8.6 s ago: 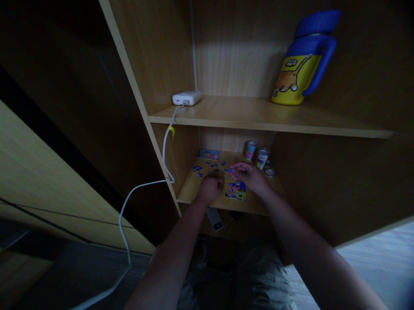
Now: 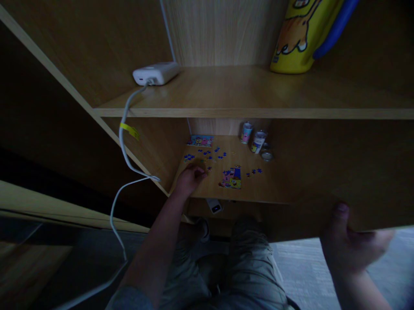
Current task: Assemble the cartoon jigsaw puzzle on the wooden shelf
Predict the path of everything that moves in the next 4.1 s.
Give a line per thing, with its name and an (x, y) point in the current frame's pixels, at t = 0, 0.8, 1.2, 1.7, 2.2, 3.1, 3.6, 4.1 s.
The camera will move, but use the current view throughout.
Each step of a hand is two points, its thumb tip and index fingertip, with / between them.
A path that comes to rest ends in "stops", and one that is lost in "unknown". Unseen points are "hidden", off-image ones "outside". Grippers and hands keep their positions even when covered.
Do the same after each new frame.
small blue-backed pink puzzle piece: (206, 173) (217, 177) (219, 179) (219, 179) hidden hidden hidden hidden
small blue-backed multicolored puzzle piece: (210, 168) (210, 168) (210, 168) (210, 168) (210, 168) (211, 172) (215, 173) (219, 177)
left hand: (205, 175)/(203, 174) (215, 177)/(218, 177) (216, 179)/(220, 179) (217, 179)/(221, 178) (204, 172)/(207, 171) (211, 174)/(212, 173) (213, 174)/(214, 172) (217, 177)/(219, 175)

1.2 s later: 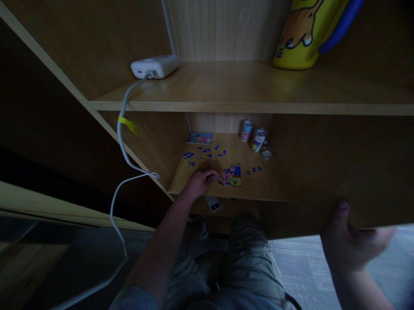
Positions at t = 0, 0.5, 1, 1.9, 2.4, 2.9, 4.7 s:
small blue-backed multicolored puzzle piece: (210, 167) (210, 167) (210, 167) (210, 170) (215, 171) (218, 175) (217, 177)
left hand: (216, 177)/(220, 177) (217, 177)/(221, 176) (203, 170)/(207, 169) (211, 172)/(212, 171) (213, 172)/(214, 170) (216, 175)/(219, 173) (216, 177)/(218, 177)

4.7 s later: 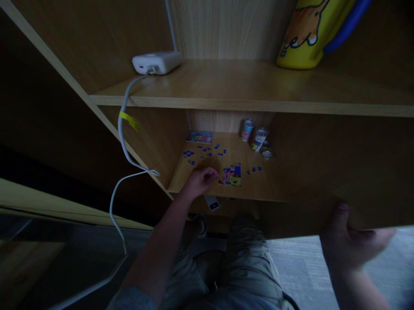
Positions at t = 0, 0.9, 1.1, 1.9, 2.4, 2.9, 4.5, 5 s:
left hand: (216, 176)/(218, 176) (216, 180)/(217, 181) (216, 179)/(216, 180) (217, 178)/(215, 180) (216, 178)/(217, 178) (221, 183)/(217, 180) (219, 177)/(214, 179) (216, 174)/(216, 174)

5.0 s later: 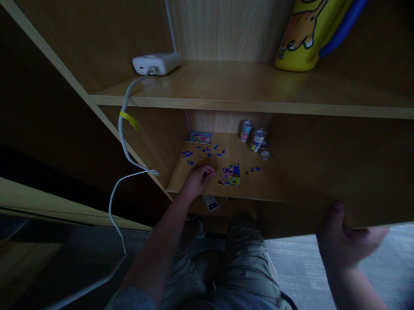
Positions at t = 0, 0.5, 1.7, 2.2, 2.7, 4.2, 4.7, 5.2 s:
small blue-backed multicolored puzzle piece: (215, 173) (214, 170) (212, 168) (213, 169) (211, 165) stops
left hand: (215, 174)/(214, 174) (213, 174)/(215, 170) (213, 171)/(212, 167) (214, 170)/(211, 167) (214, 171)/(212, 167) (206, 169)/(210, 167) stops

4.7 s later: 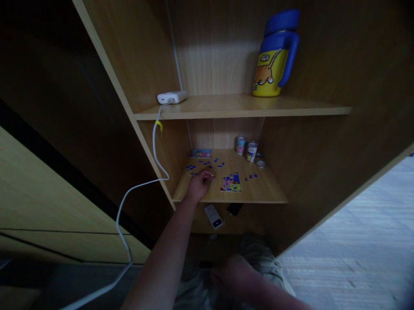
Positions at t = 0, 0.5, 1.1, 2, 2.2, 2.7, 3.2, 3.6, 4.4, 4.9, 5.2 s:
small blue-backed multicolored puzzle piece: (213, 176) (212, 175) (211, 175) (211, 175) (211, 174) (211, 175) (211, 174) (198, 170) (212, 177) (215, 180) (215, 178)
small blue-backed pale yellow puzzle piece: hidden hidden hidden (230, 162) (228, 161) (229, 161) (226, 166) (222, 162) (218, 167) stops
left hand: (211, 178)/(213, 176) (210, 178)/(212, 176) (209, 176)/(211, 175) (209, 177)/(212, 176) (210, 177)/(211, 176) (209, 177)/(211, 176) (209, 177)/(211, 176) (197, 170)/(194, 170) (211, 178)/(212, 178) (214, 181)/(215, 182) (215, 181)/(216, 181)
right hand: (216, 265)/(219, 269) (239, 165)/(241, 168) (230, 161)/(232, 162) (232, 161)/(233, 163) (231, 159)/(230, 162) (228, 160)/(229, 165) (226, 170)/(226, 170) (224, 164)/(223, 164) (218, 171)/(217, 171) stops

